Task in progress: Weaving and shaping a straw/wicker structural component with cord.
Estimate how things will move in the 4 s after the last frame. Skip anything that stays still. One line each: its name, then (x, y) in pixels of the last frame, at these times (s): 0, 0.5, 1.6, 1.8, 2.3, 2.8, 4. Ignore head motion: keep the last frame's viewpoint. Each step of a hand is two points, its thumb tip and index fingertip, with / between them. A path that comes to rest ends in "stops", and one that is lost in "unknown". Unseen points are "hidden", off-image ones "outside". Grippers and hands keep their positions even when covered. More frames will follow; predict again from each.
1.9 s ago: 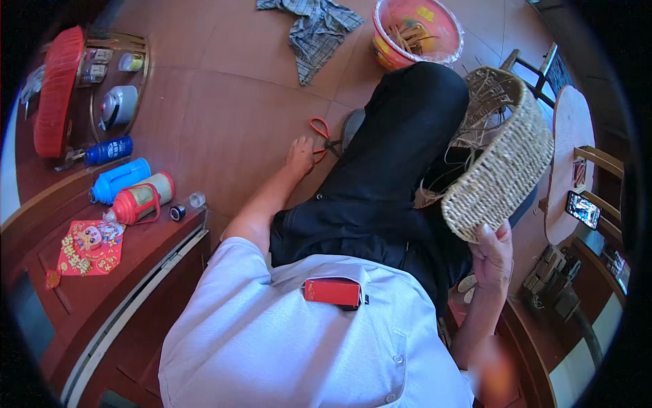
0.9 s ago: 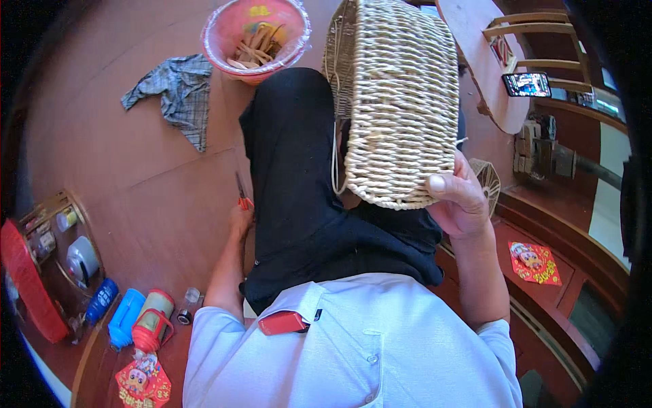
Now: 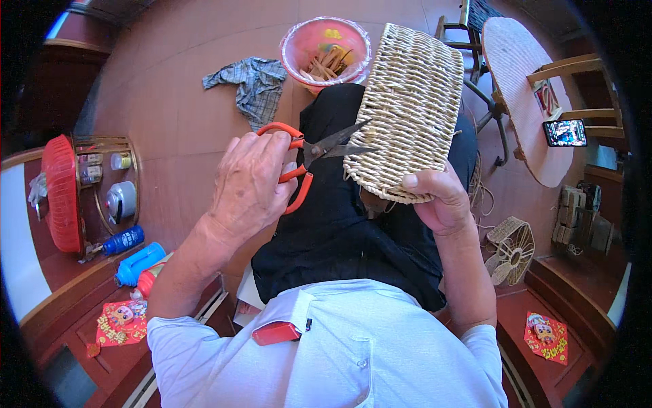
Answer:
orange-handled scissors: (311, 153) (320, 151) (323, 151) (323, 152) (291, 159) (284, 128) (368, 127)
left hand: (285, 176)/(286, 146) (286, 175)/(292, 143) (288, 163)/(287, 149) (291, 164)/(289, 152) (314, 162)/(304, 140) (303, 145)/(302, 128) (326, 125)/(343, 103)
right hand: (413, 180)/(389, 133) (405, 188)/(382, 140) (407, 189)/(384, 142) (407, 189)/(383, 143) (407, 185)/(385, 140) (446, 175)/(430, 167) (466, 164)/(460, 167)

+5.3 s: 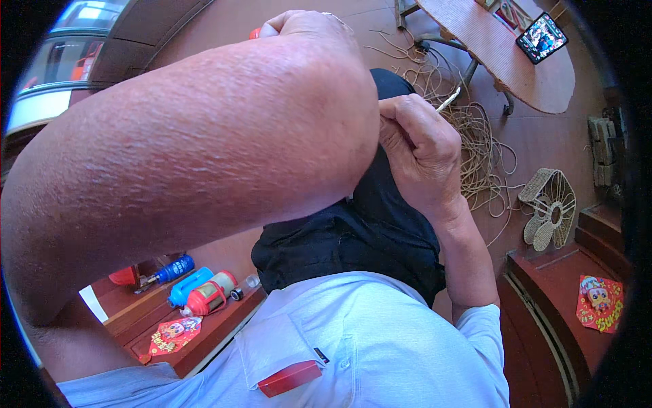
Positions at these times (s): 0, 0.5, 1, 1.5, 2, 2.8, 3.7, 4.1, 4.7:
woven straw piece on wire frame: (299, 99) (299, 99) (299, 99) (299, 99) (299, 99) (299, 99) (334, 81) (354, 85) (368, 70)
orange-handled scissors: (256, 34) (217, 78) hidden hidden hidden hidden hidden hidden hidden
short straw cord offcut: (446, 101) (461, 114) (440, 234) (458, 205) (479, 166) hidden hidden hidden hidden
left hand: (285, 122)/(269, 108) (228, 93)/(213, 84) (261, 212)/(264, 216) (291, 220)/(295, 220) (273, 232)/(277, 233) (253, 158)/(264, 157) (314, 154)/(321, 139) (300, 159)/(304, 139) (288, 102)/(297, 96)
right hand: (371, 121)/(379, 115) (477, 122)/(468, 121) (443, 238)/(441, 239) (488, 175)/(482, 172) (473, 179)/(470, 180) (394, 148)/(382, 137) (442, 95)/(437, 93) (419, 57)/(429, 64) (445, 59)/(427, 55)

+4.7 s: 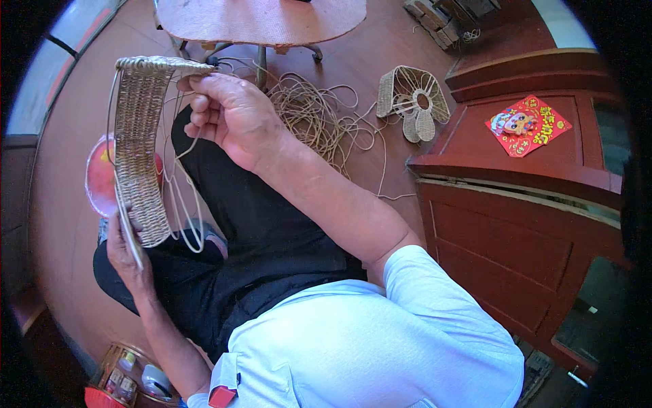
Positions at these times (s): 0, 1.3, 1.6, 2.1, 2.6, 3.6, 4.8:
woven straw piece on wire frame: (153, 143) (72, 209) (87, 196) (134, 182) (154, 186) (149, 193) (114, 294)
left hand: (125, 217)/(128, 205) (66, 282)/(64, 265) (52, 249)/(54, 238) (60, 193)/(63, 184) (88, 189)/(92, 185) (79, 203)/(87, 202) (40, 331)/(36, 323)
right hand: (201, 78)/(185, 89) (149, 49)/(166, 37) (125, 46)/(150, 33) (168, 56)/(171, 50) (191, 100)/(189, 81) (180, 91)/(177, 77) (141, 80)/(103, 48)

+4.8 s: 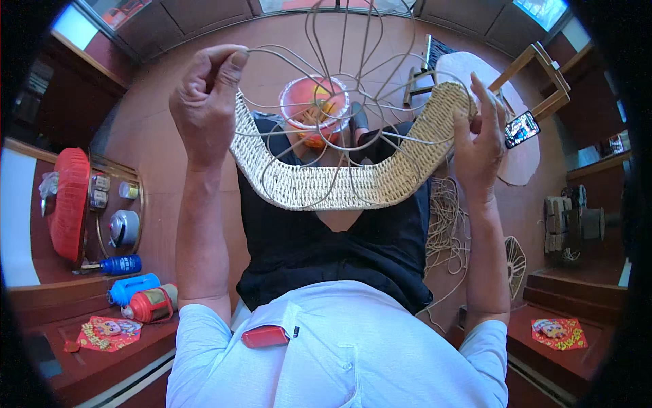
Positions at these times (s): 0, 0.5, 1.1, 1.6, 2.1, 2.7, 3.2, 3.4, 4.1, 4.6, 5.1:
woven straw piece on wire frame: (341, 143) (355, 134) (329, 125) (345, 58) (362, 66) (364, 52) (360, 45) (358, 44) (387, 61) (387, 66) (378, 56)
left hand: (243, 55)/(244, 50) (270, 47)/(268, 45) (246, 100)/(240, 108) (262, 51)/(259, 48) (246, 80)/(248, 75) (235, 87)/(234, 81) (233, 90)/(227, 92) (234, 90)/(227, 92) (251, 91)/(253, 87) (259, 146)/(263, 141) (262, 147)/(267, 140)
right hand: (462, 110)/(468, 79) (461, 136)/(468, 111) (428, 122)/(429, 111) (460, 51)/(461, 60) (455, 96)/(460, 90) (446, 108)/(463, 101) (443, 107)/(461, 101) (441, 106)/(460, 99) (417, 92)/(442, 87) (415, 96)/(438, 88) (409, 92)/(428, 85)

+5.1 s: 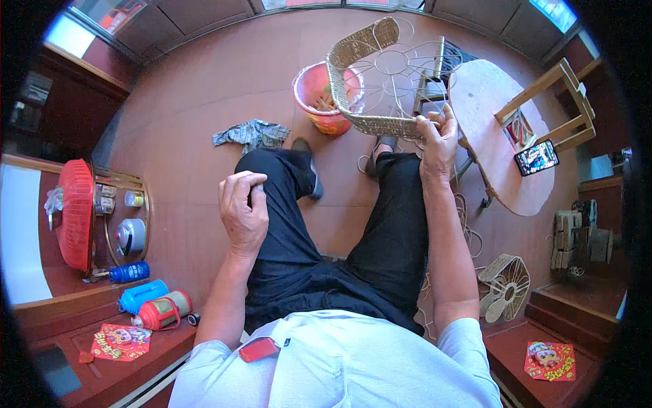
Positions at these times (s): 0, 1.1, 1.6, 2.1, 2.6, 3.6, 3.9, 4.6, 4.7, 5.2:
woven straw piece on wire frame: (385, 78) (322, 88) (322, 89) (322, 89) (322, 89) (322, 89) (322, 89) (332, 89) (324, 88) (337, 89)
left hand: (256, 186)/(262, 179) (239, 199)/(242, 191) (250, 186)/(246, 179) (269, 185)/(263, 177) (357, 233)/(355, 229) (228, 264)/(234, 260) (262, 211)/(265, 204) (310, 82)/(305, 75) (309, 82)/(307, 79) (303, 56)/(303, 51)
right hand: (419, 116)/(441, 105) (394, 98)/(397, 92) (419, 128)/(409, 123) (421, 123)/(408, 126) (444, 146)/(443, 137) (451, 197)/(454, 183) (444, 220)/(444, 209) (418, 261)/(411, 256) (408, 265)/(407, 260) (421, 245)/(424, 243)

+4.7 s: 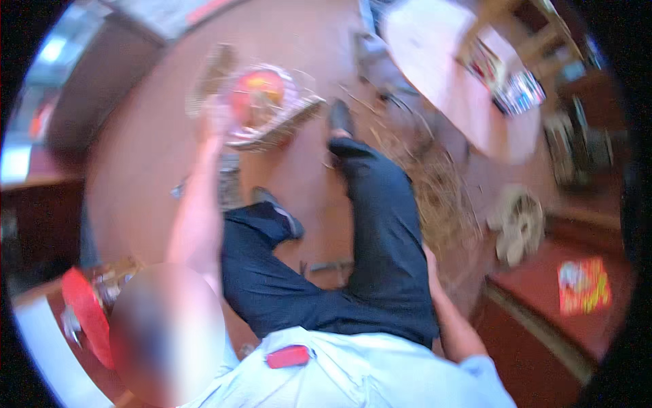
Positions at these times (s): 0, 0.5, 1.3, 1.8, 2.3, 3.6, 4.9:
long straw cord: hidden (426, 214) (414, 147) (441, 209) (423, 234) (340, 259) (224, 212)
left hand: (237, 103)/(234, 100) (214, 84)/(212, 77) (297, 164)/(303, 152) (378, 217)/(394, 200) (316, 272)/(315, 266) (115, 243)/(107, 234) (229, 244)/(227, 237)
right hand: (414, 249)/(411, 243) (421, 217)/(424, 213) (425, 169)/(427, 169) (449, 232)/(443, 235) (516, 211)/(510, 212) (449, 265)/(442, 245) (277, 98)/(288, 82)

